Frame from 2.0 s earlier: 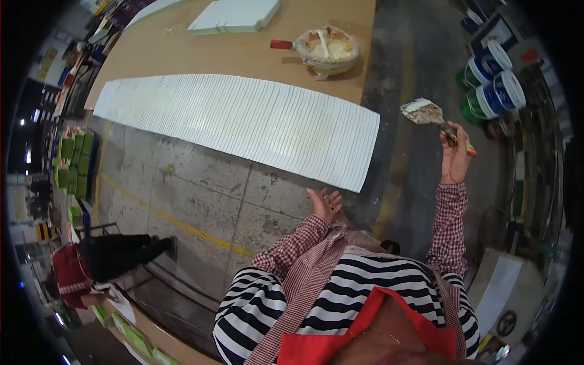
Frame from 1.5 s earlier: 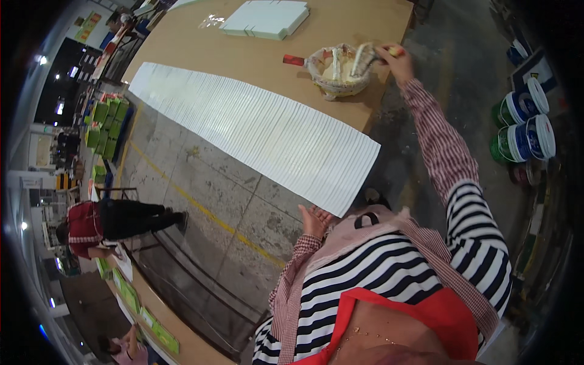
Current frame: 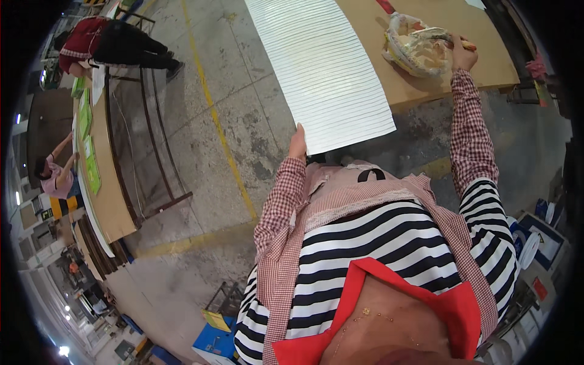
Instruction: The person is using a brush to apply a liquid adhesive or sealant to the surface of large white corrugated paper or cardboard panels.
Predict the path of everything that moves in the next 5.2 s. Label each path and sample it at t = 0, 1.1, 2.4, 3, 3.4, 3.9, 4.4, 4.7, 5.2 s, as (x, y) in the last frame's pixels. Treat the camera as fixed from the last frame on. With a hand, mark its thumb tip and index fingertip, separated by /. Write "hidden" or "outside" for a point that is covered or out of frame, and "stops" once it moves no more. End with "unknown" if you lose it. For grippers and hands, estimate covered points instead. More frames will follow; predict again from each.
wide glue brush with orange-tipped handle: (444, 37) (343, 100) (369, 109) (328, 64) (332, 105) (326, 101) (335, 117) (326, 103) (329, 114)
left hand: (299, 124)/(308, 126) (310, 125)/(326, 135) (306, 126)/(322, 133) (306, 123)/(322, 127) (309, 127)/(323, 134) (310, 126)/(320, 140) (309, 127)/(322, 137) (310, 131)/(328, 138) (309, 130)/(325, 144)
right hand: (452, 33)/(453, 35) (348, 100)/(354, 99) (376, 106)/(380, 110) (333, 61)/(339, 64) (338, 98)/(343, 98) (330, 101)/(335, 100) (339, 120)/(341, 119) (330, 108)/(332, 106) (335, 120)/(339, 119)

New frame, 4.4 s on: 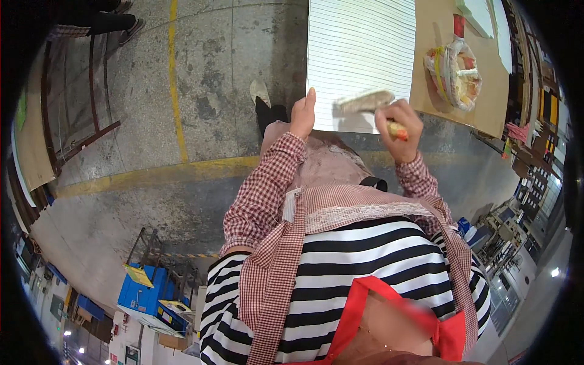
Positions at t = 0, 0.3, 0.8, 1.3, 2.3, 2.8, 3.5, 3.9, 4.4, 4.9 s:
wide glue brush with orange-tipped handle: (374, 108) (369, 85) (368, 100) (373, 128) (446, 109) (410, 72) (412, 58) (412, 71) (409, 120) (406, 138)
left hand: (310, 90)/(316, 105) (313, 96)/(325, 109) (311, 94)/(319, 115) (312, 95)/(324, 114) (307, 85)/(310, 93) (308, 87)/(314, 94) (307, 87)/(318, 98) (310, 93)/(320, 110) stops
right hand: (376, 114)/(380, 115) (370, 93)/(375, 93) (371, 110)/(377, 112) (375, 136)/(379, 137) (467, 130)/(461, 117) (417, 73)/(416, 76) (420, 58)/(419, 61) (423, 73)/(419, 76) (419, 123)/(418, 128) (415, 140)/(414, 144)

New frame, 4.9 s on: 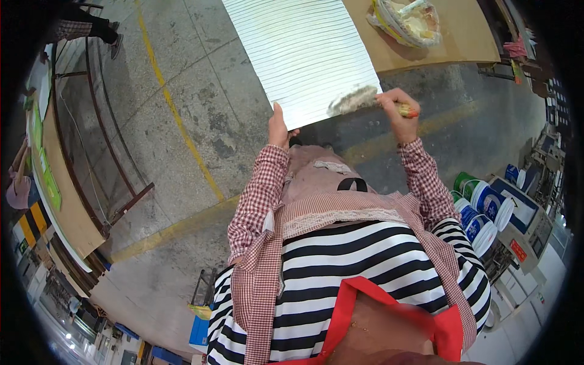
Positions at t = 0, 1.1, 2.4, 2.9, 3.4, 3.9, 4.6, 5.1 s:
wide glue brush with orange-tipped handle: (371, 100) (374, 107) (410, 103) (369, 118) (377, 133) (358, 120) (340, 108) (325, 94)
right hand: (381, 96)/(384, 101) (387, 107)/(387, 112) (437, 116)/(426, 107) (375, 120)/(375, 119) (384, 136)/(384, 136) (363, 130)/(367, 128) (344, 122)/(350, 116) (329, 105)/(334, 101)

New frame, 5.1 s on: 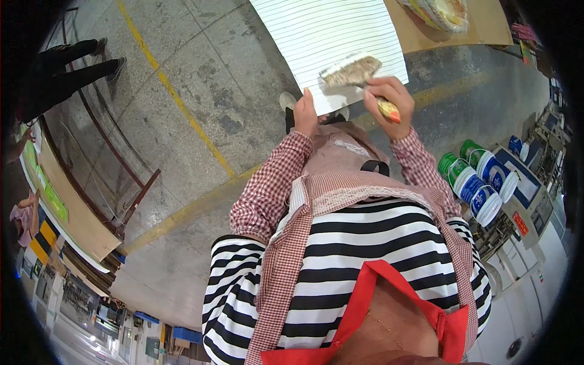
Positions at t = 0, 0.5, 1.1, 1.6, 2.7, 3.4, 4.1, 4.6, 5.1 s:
wide glue brush with orange-tipped handle: (361, 82) (401, 91) (411, 90) (473, 8) outside (419, 115) (398, 116) (399, 124) (407, 118)
left hand: (307, 89)/(323, 100) (295, 89)/(313, 97) (290, 85)/(305, 91) (285, 88)/(300, 92) (282, 84)/(299, 93) (297, 81)/(311, 87) (296, 82)/(310, 89) (291, 83)/(305, 91) (293, 85)/(307, 92)
right hand: (366, 94)/(372, 91) (409, 103)/(413, 102) (419, 94)/(422, 95) (485, 8)/(484, 9) outside (428, 120)/(431, 120) (399, 125)/(403, 121) (398, 134)/(404, 128) (412, 129)/(415, 125)

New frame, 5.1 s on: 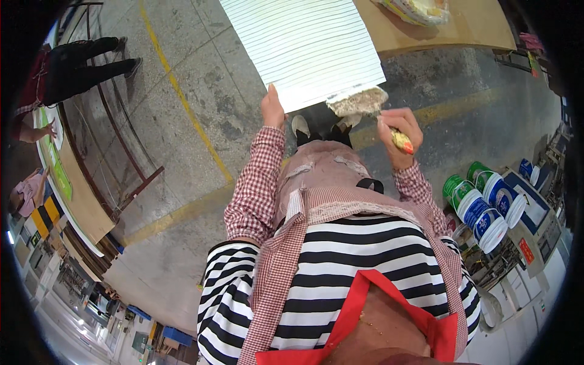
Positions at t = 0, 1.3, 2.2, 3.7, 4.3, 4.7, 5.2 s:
wide glue brush with orange-tipped handle: (372, 111) (362, 81) (364, 78) (489, 103) (524, 177) (528, 173) (546, 155)
plastic-lined glue pot with red handle: (415, 9) (415, 9) (415, 9) (415, 9) (415, 9) (346, 44) (406, 31)
left hand: (271, 85)/(286, 93) (273, 82)/(286, 93) (271, 79)/(287, 88) (256, 65)/(254, 66) outside outside (392, 93)/(384, 94)
right hand: (379, 124)/(383, 119) (375, 88)/(373, 85) (369, 84)/(370, 82) (494, 126)/(491, 114) (527, 193)/(525, 186) (533, 188)/(530, 181) (550, 169)/(548, 164)

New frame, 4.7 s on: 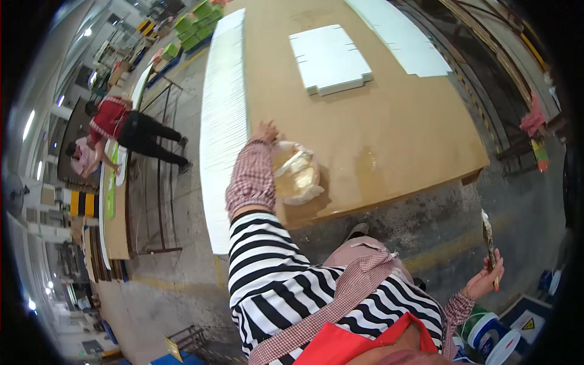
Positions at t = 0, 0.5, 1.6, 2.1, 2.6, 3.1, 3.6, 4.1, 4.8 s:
wide glue brush with orange-tipped handle: (490, 246) (535, 211) (506, 68) (468, 14) outside outside outside outside outside
plastic-lined glue pot with red handle: (294, 172) (325, 155) (426, 126) (418, 25) outside outside outside outside outside
left hand: (273, 138)/(275, 135) (318, 205)/(313, 207) (438, 144)/(437, 147) (434, 49)/(434, 51) (377, 1)/(378, 2) outside outside outside outside
right hand: (502, 260)/(498, 254) (544, 222)/(541, 218) (515, 68)/(513, 69) (477, 15)/(475, 15) outside outside outside outside outside

